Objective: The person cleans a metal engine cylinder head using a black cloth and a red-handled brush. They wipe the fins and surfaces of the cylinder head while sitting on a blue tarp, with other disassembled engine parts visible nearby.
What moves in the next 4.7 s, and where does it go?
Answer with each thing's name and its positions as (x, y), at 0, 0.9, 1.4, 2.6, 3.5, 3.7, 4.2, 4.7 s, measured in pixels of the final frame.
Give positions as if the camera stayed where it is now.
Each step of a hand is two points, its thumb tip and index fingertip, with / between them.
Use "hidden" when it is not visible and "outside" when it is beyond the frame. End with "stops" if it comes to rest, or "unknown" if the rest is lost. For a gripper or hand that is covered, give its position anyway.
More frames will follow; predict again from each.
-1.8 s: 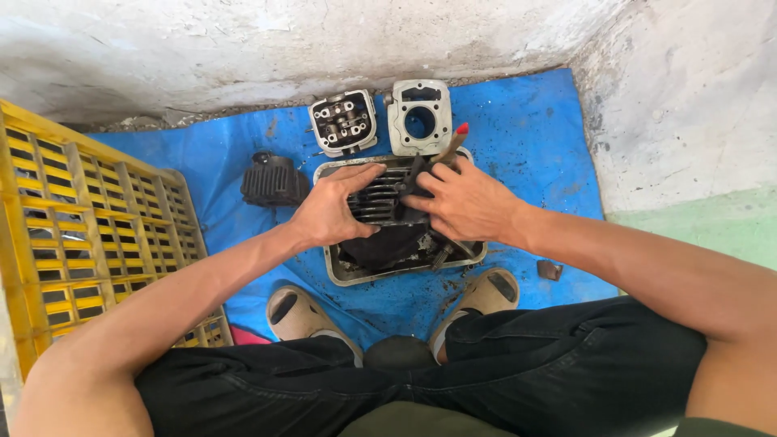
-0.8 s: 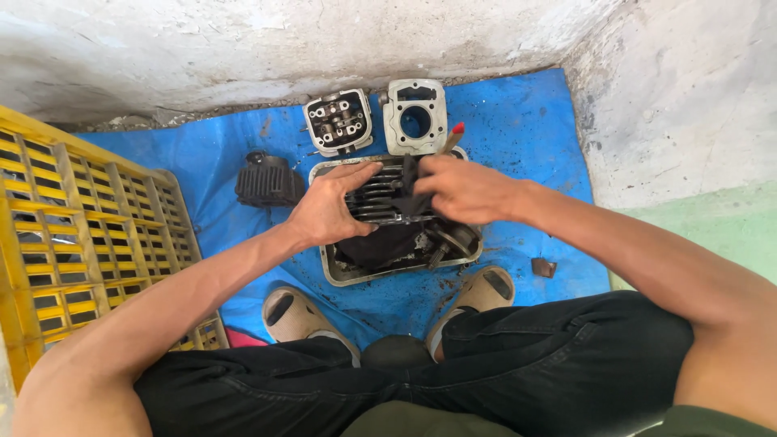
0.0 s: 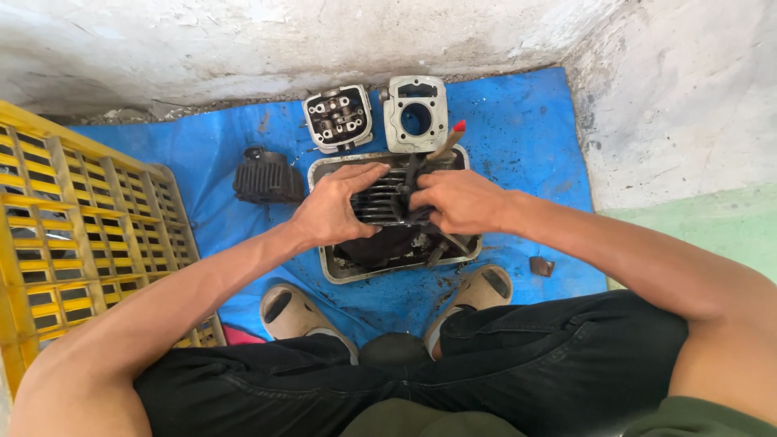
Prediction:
black cloth: (414, 197) (414, 202) (430, 178) (416, 187) (420, 211) (421, 215) (425, 229) (423, 229)
right hand: (438, 216)/(414, 206) (438, 210)/(418, 202) (434, 188)/(426, 174) (437, 204)/(413, 182) (435, 210)/(414, 198) (431, 213)/(416, 213) (433, 219)/(408, 216) (433, 216)/(401, 210)

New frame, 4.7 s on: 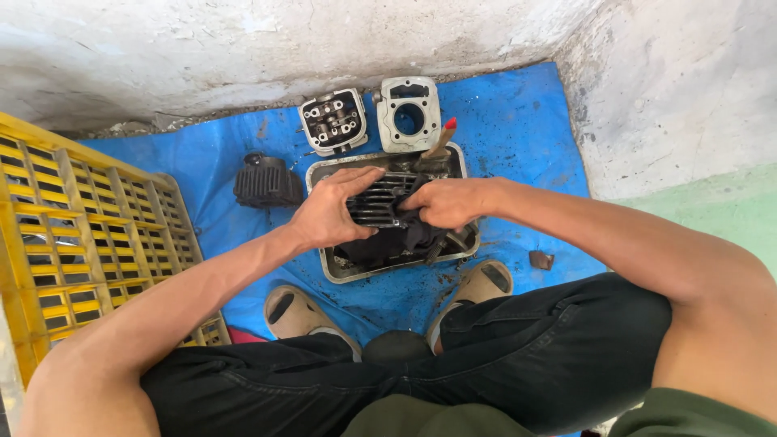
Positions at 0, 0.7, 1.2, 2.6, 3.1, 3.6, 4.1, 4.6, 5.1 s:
black cloth: (418, 226) (417, 225) (420, 227) (411, 217) (410, 222) (417, 229) (412, 225) (409, 199) (414, 209)
right hand: (426, 213)/(395, 208) (430, 211)/(397, 201) (415, 210)/(395, 199) (428, 209)/(392, 206) (425, 212)/(403, 201) (412, 207)/(397, 199) (419, 211)/(411, 214) (426, 215)/(423, 209) (434, 218)/(410, 211)

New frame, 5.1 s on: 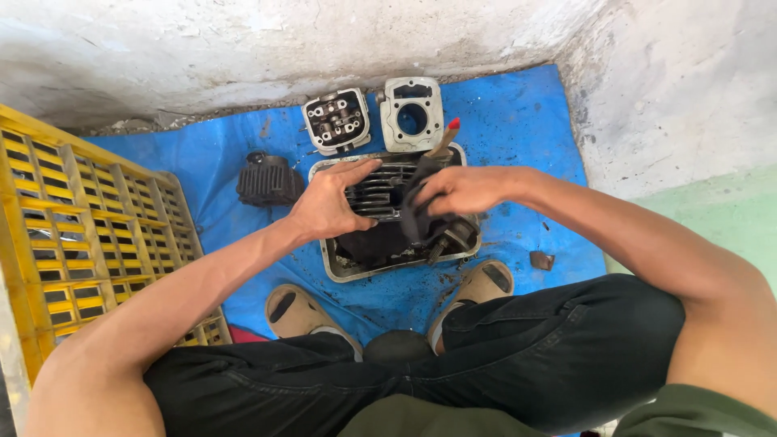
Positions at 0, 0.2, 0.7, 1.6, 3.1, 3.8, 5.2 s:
black cloth: (416, 206) (427, 198) (423, 179) (416, 168) (454, 192) (461, 182) (415, 164)
right hand: (437, 215)/(412, 208) (449, 189)/(455, 190) (427, 216)/(423, 211) (432, 210)/(396, 201) (456, 178)/(460, 192) (453, 159)/(443, 154) (425, 184)/(392, 179)

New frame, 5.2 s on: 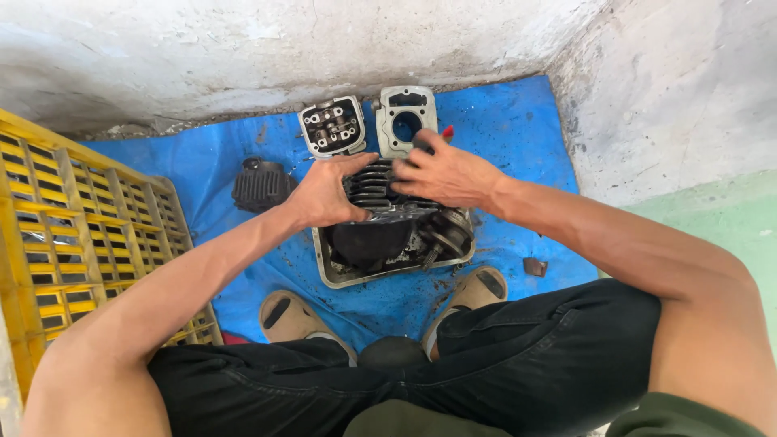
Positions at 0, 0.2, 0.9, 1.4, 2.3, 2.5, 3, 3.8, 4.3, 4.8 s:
black cloth: (413, 164) (412, 177) (410, 186) (465, 238) (448, 242) (444, 240) (404, 205) (400, 195) stops
left hand: (365, 218)/(370, 154) (363, 217)/(370, 154) (364, 226)/(378, 165) (365, 228)/(380, 166) (363, 229)/(376, 167) stops
right hand: (423, 184)/(390, 179) (429, 192)/(392, 187) (430, 208)/(402, 199) (433, 221)/(399, 203) (421, 223)/(393, 210) (414, 219)/(390, 201) (425, 216)/(396, 206) (426, 216)/(386, 209) (430, 216)/(395, 188) (426, 220)/(395, 191)

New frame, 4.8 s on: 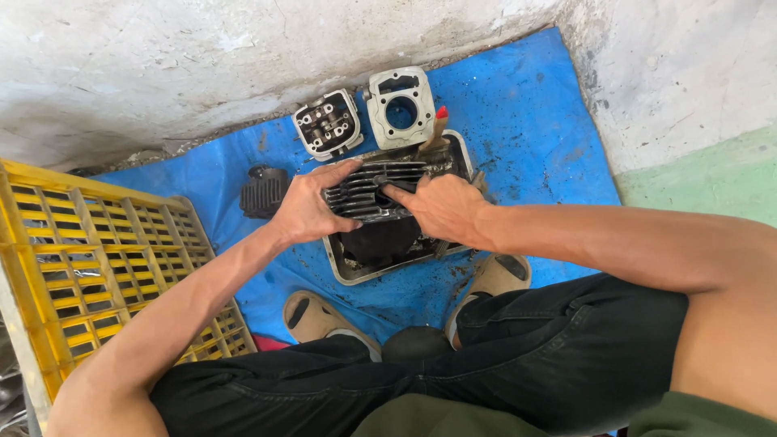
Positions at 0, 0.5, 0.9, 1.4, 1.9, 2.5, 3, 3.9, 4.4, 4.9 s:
black cloth: (392, 193) (397, 195) (393, 231) (379, 214) (377, 224) (375, 221) (376, 223) stops
right hand: (421, 210)/(386, 184) (432, 212)/(391, 208) (395, 255)/(383, 237) (366, 230)/(388, 190) (371, 251)/(374, 198) (365, 244)/(378, 194) (363, 236)/(361, 200) (361, 237)/(361, 198) (361, 248)/(369, 200) (363, 253)/(384, 198)

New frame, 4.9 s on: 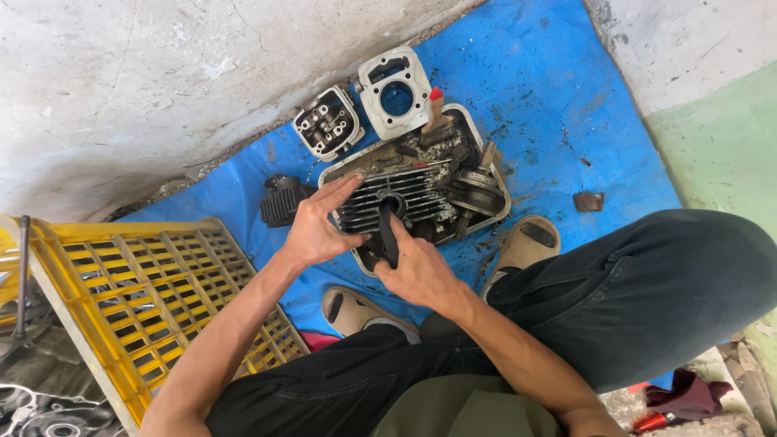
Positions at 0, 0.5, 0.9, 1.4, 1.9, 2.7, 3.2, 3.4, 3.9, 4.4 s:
black finned cylinder head: (387, 199) (385, 198) (381, 190) (385, 192) (385, 192) (382, 181) (384, 183) (384, 182) (388, 190) (389, 190)
black cloth: (387, 234) (392, 232) (381, 249) (387, 217) (388, 216) (409, 245) (392, 208) (391, 208) (393, 212) (394, 214)
left hand: (364, 238)/(360, 175) (363, 237)/(359, 174) (358, 228)/(349, 167) (364, 231)/(352, 169) (365, 230)/(351, 171) (363, 221)/(341, 162) (368, 223)/(347, 165) (367, 224)/(345, 166) (371, 228)/(354, 169) (370, 231)/(356, 170)
right hand: (382, 262)/(394, 202) (395, 264)/(398, 213) (393, 269)/(390, 231) (382, 238)/(385, 223) (384, 236)/(389, 213) (403, 257)/(403, 262) (387, 233)/(391, 213) (388, 237)/(391, 213) (395, 234)/(397, 211) (391, 229)/(393, 205)

